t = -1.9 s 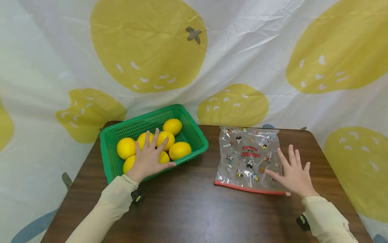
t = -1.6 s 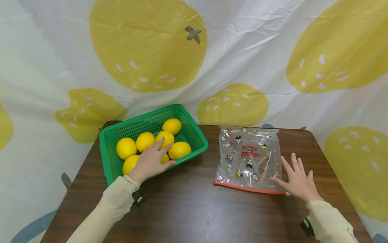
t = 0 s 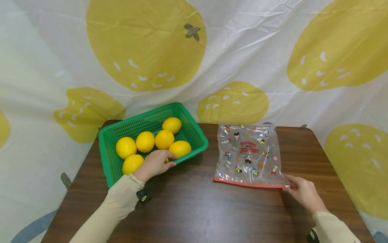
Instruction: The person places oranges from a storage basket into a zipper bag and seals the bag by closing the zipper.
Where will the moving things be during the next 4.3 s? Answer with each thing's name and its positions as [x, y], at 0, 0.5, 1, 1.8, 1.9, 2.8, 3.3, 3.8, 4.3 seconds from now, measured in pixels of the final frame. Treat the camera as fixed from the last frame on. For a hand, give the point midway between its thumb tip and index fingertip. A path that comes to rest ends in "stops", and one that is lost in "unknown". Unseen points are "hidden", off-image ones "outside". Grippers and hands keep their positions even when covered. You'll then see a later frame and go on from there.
clear zipper bag with red seal: [248, 155] [246, 152] [247, 144] [256, 133] [256, 132] [250, 136] [249, 136] [249, 143] [255, 148]
left hand: [180, 160] [180, 159] [180, 159] [181, 159] [180, 160] [180, 160] [197, 140] [265, 119] [296, 120]
right hand: [282, 179] [284, 177] [289, 161] [302, 131] [301, 129] [300, 120] [300, 122] [298, 124] [296, 126]

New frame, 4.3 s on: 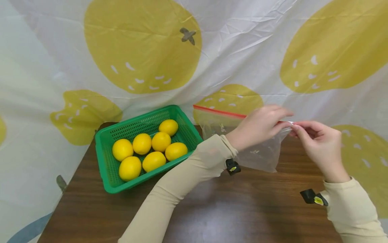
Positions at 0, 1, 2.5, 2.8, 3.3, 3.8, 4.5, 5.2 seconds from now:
clear zipper bag with red seal: [250, 148] [248, 149] [257, 141] [256, 144] [243, 142] [236, 141] [230, 142] [227, 141]
left hand: [288, 120] [278, 125] [228, 112] [224, 115] [215, 127] [213, 131] [217, 131] [230, 122]
right hand: [288, 126] [288, 129] [313, 130] [311, 127] [288, 112] [276, 103] [250, 118] [249, 119]

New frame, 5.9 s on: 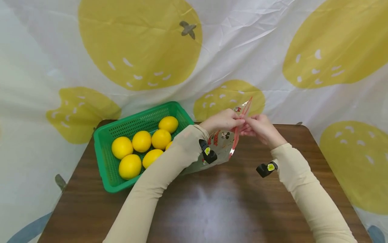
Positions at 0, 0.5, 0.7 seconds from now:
clear zipper bag with red seal: [222, 142] [224, 135] [224, 134]
left hand: [242, 125] [229, 112] [228, 113]
right hand: [239, 120] [252, 119] [248, 120]

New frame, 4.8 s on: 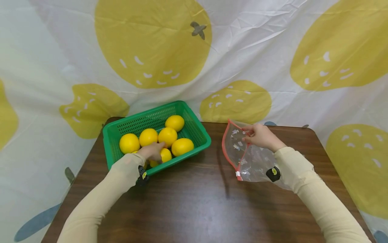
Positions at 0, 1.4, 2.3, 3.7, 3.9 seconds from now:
clear zipper bag with red seal: [258, 160] [256, 161] [257, 162] [250, 161] [250, 161]
yellow orange: [162, 157] [190, 140] [229, 142] [234, 155] [246, 164]
left hand: [170, 152] [195, 136] [231, 137] [233, 140] [230, 141]

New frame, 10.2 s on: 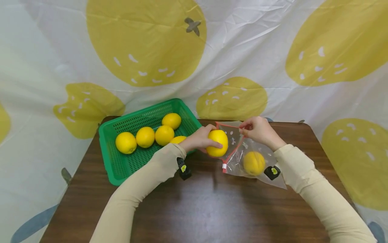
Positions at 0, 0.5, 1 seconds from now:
yellow orange: [254, 163] [254, 163] [262, 167]
yellow orange: [217, 143] [226, 147] [243, 154]

